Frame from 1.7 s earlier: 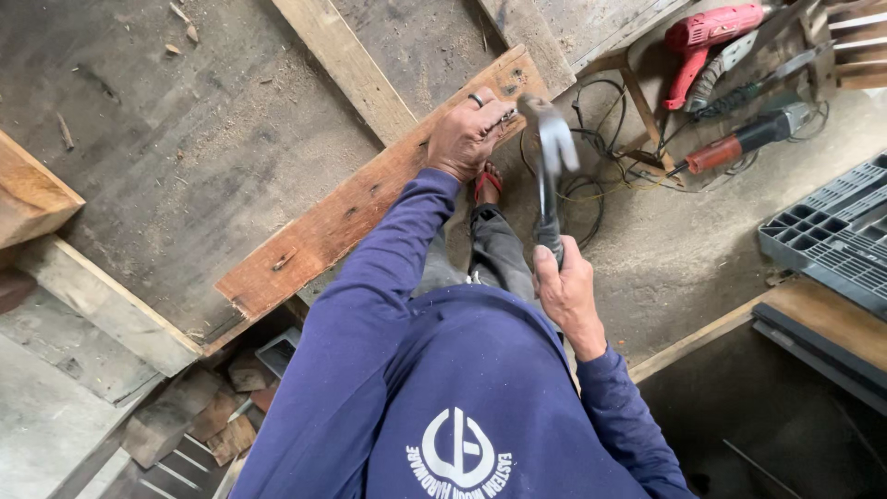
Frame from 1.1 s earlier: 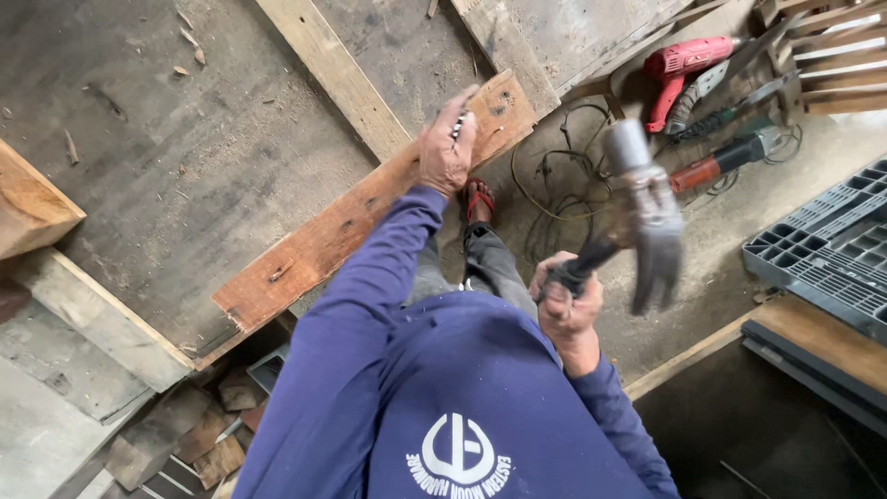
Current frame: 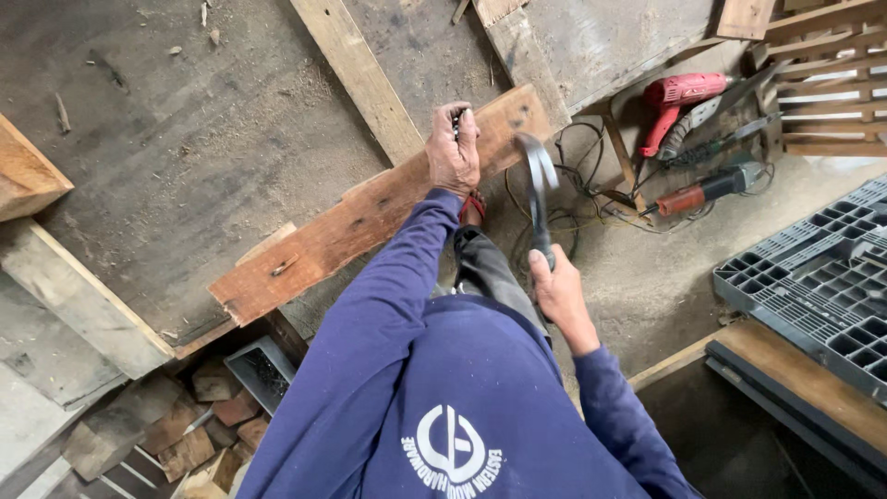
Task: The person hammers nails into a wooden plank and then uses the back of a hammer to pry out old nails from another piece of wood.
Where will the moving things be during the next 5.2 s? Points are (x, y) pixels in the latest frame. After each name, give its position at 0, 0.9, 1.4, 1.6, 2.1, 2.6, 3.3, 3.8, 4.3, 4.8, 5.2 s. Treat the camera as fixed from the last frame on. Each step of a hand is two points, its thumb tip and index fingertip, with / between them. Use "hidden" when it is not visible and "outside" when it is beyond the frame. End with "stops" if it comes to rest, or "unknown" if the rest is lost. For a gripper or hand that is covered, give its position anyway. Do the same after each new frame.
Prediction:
claw hammer with black grip: (538, 208) (448, 29) (458, 31) (412, 99) (409, 126) stops
reddish wooden plank: (377, 208) (377, 208) (377, 208) (377, 208) (367, 198) (350, 208) (356, 200) (358, 200) (345, 206) (352, 223) (368, 212)
square wooden block: (269, 241) (269, 241) (269, 241) (269, 241) (269, 241) hidden hidden hidden hidden (214, 224) (184, 212)
handful of nails: (456, 122) (397, 222) (371, 267) (371, 268) hidden hidden hidden hidden hidden hidden hidden
left hand: (468, 114)/(467, 108) (358, 239)/(352, 240) (385, 241)/(368, 241) (380, 247)/(366, 244) (236, 306)/(245, 316) (223, 302)/(228, 308) (214, 298)/(217, 296) (201, 297)/(208, 307) (187, 303)/(196, 315) (194, 315)/(203, 323) (204, 311)/(184, 314)
right hand: (547, 255)/(546, 261) (480, 65)/(493, 36) (487, 58)/(496, 36) (445, 126)/(443, 91) (382, 280)/(372, 266) (309, 273)/(312, 253) (330, 272)/(339, 254) (386, 231)/(408, 201) (362, 283)/(368, 254) (250, 244)/(249, 205) (343, 310)/(335, 293)

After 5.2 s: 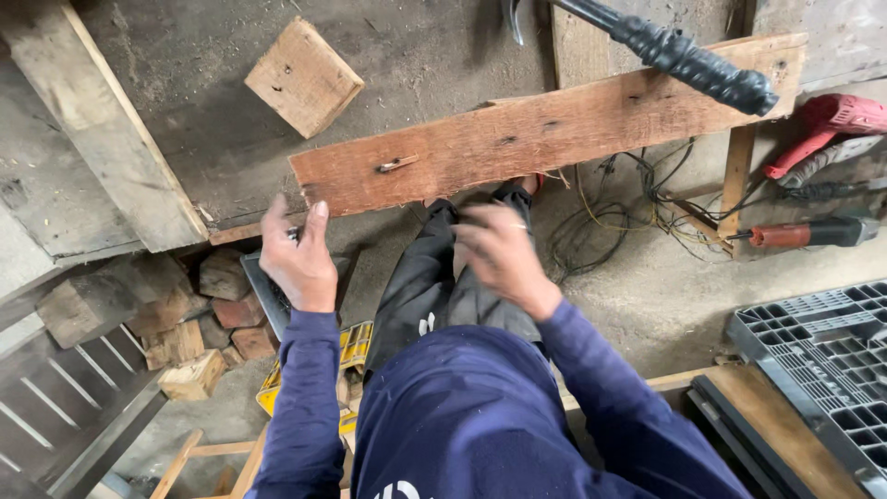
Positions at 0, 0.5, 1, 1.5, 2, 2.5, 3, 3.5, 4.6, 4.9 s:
claw hammer with black grip: (644, 39) (644, 39) (644, 39) (644, 39) (644, 39) (644, 39) (602, 10) (665, 144) (654, 195) (641, 191)
reddish wooden plank: (552, 129) (630, 109) (645, 88) (635, 90) (608, 111) (557, 142) stops
handful of nails: hidden hidden hidden hidden hidden (491, 230) (523, 234) (527, 232) (573, 110) (572, 109)
left hand: (324, 202)/(296, 199) (543, 179)/(523, 67) (545, 165)/(526, 63) (549, 165)/(527, 70) (544, 170)/(525, 70) (486, 205)/(492, 197) (499, 207)/(506, 204) (518, 203)/(520, 206) (595, 107)/(586, 98) (591, 110)/(579, 103)
right hand: (467, 241)/(467, 219) (542, 151)/(561, 80) (559, 147)/(567, 66) (564, 150)/(566, 70) (552, 164)/(570, 95) (630, 241)/(622, 224) (624, 38)/(649, 11) (645, 207)/(652, 199) (645, 238)/(643, 238) (643, 235)/(644, 233)

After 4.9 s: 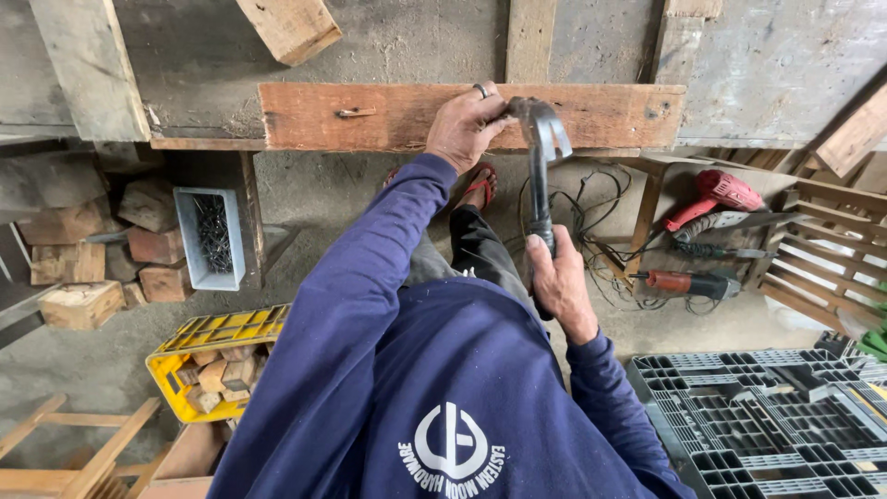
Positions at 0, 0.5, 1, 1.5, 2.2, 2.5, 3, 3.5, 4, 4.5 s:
claw hammer with black grip: (541, 201) (549, 199) (547, 213) (557, 192) (762, 310) (556, 181) (543, 190) (535, 197) (547, 204) (612, 244)
handful of nails: (499, 115) (501, 115) (467, 61) (466, 55) (452, 66) (458, 63) (452, 53) (456, 106) (464, 123) hidden
left hand: (514, 120)/(506, 112) (512, 118)/(510, 111) (474, 52)/(476, 41) (472, 54)/(472, 43) (457, 59)/(461, 51) (465, 66)/(466, 56) (468, 60)/(469, 69) (474, 104)/(474, 98) (478, 119)/(479, 109) (447, 64)/(444, 67)
right hand: (535, 239)/(538, 240) (541, 239)/(542, 247) (541, 246)/(542, 253) (561, 223)/(560, 231) (641, 290)/(613, 248) (557, 232)/(556, 234) (542, 233)/(542, 245) (531, 234)/(529, 245) (533, 248)/(534, 255) (553, 288)/(539, 267)

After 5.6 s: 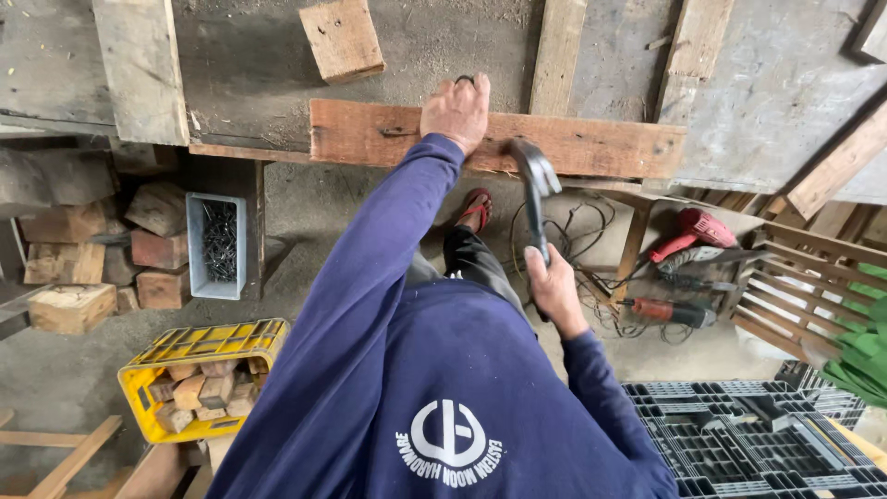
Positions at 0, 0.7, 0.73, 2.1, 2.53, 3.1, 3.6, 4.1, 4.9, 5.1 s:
claw hammer with black grip: (535, 219) (534, 56) (532, 47) (486, 23) stops
reddish wooden plank: (496, 141) (496, 141) (496, 141) (414, 98) (435, 105) (430, 103) (427, 102) (417, 102) (422, 90) (417, 96)
square wooden block: (342, 39) (342, 39) (342, 39) (306, 61) (307, 69) (309, 79) (349, 93) (334, 87) (303, 75) (305, 79)
left hand: (474, 99)/(476, 75) (400, 145)/(412, 155) (390, 154)/(404, 171) (270, 96)/(273, 95) (290, 112)/(292, 114) (291, 130)/(285, 121) (290, 127)/(287, 119) (295, 122)/(290, 115) (297, 138)/(281, 125) (297, 138)/(290, 124)
right hand: (541, 255)/(542, 263) (533, 128)/(558, 114) (533, 109)/(560, 91) (353, 95)/(364, 47) (383, 168)/(365, 151) (345, 162)/(363, 115) (379, 186)/(376, 164) (381, 174)/(365, 154) (335, 158)/(345, 103) (339, 159)/(348, 99)

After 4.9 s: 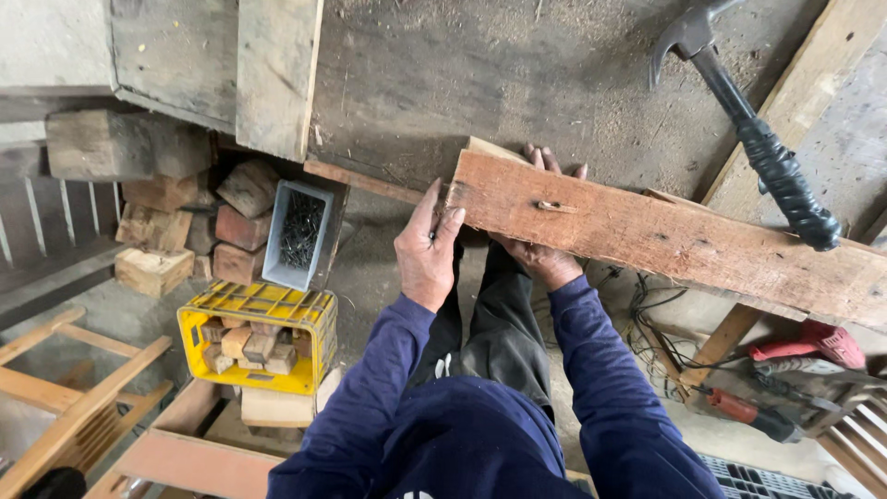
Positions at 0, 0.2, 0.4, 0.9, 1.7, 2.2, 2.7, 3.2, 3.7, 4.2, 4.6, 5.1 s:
claw hammer with black grip: (748, 128) (748, 128) (748, 128) (748, 128) (748, 128) (748, 128) (748, 128) (748, 128) (752, 105) (625, 311) (622, 315) (612, 317)
reddish wooden plank: (668, 238) (657, 248) (634, 257) (613, 266) (619, 263) (621, 258) (647, 266) (659, 331) stops
handful of nails: hidden hidden hidden hidden hidden hidden hidden (446, 261) (470, 266) (492, 227) (507, 226) (504, 229)
left hand: (458, 212)/(439, 185) (459, 213)/(451, 189) (458, 226)/(456, 191) (456, 230)/(459, 191) (461, 221)/(463, 189) (458, 204)/(454, 183) (445, 201)/(446, 188) (437, 232)/(447, 217) (455, 229)/(458, 225) (507, 211)/(499, 205) (518, 217)/(513, 212) (519, 218)/(512, 217)
right hand: (481, 224)/(512, 162) (483, 223)/(516, 159) (485, 231)/(527, 160) (496, 217)/(518, 168) (493, 216)/(530, 161) (494, 214)/(519, 166) (489, 226)/(522, 174) (666, 275)/(684, 249) (752, 161)/(784, 147) (619, 358)/(624, 348) (611, 363)/(616, 345) (591, 358)/(599, 346)

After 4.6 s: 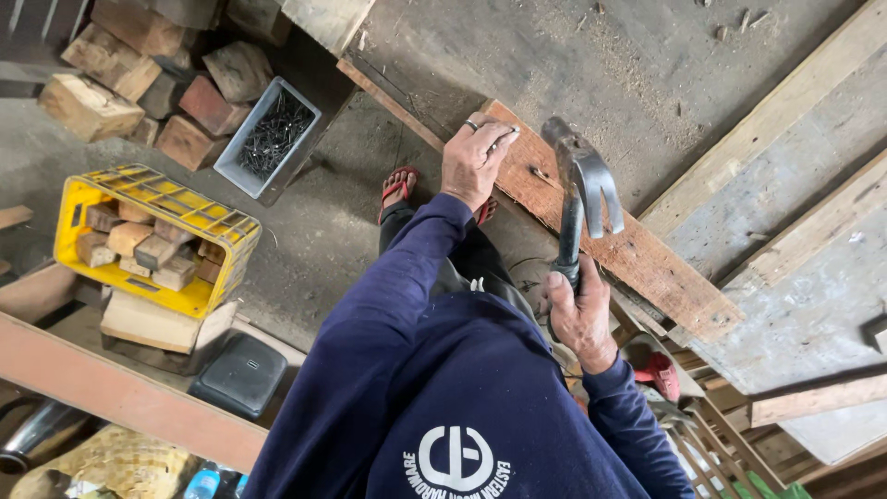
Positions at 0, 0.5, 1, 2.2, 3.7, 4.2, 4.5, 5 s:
claw hammer with black grip: (571, 233) (564, 229) (552, 239) (516, 234) (545, 186) (528, 187) (508, 187) (516, 204)
handful of nails: (500, 140) (497, 142) (444, 92) hidden hidden hidden hidden (400, 91)
left hand: (512, 134)/(509, 128) (512, 136)/(508, 132) (477, 98)/(472, 88) (474, 35)/(457, 50) (461, 61)/(444, 65) (457, 65)/(441, 66) (450, 67)/(435, 65) (397, 58)/(410, 45)
right hand: (552, 273)/(555, 268) (538, 264)/(543, 264) (536, 272)/(537, 279) (499, 253)/(498, 263) (536, 217)/(536, 230) (516, 222)/(518, 235) (497, 220)/(497, 231) (496, 221)/(495, 231)

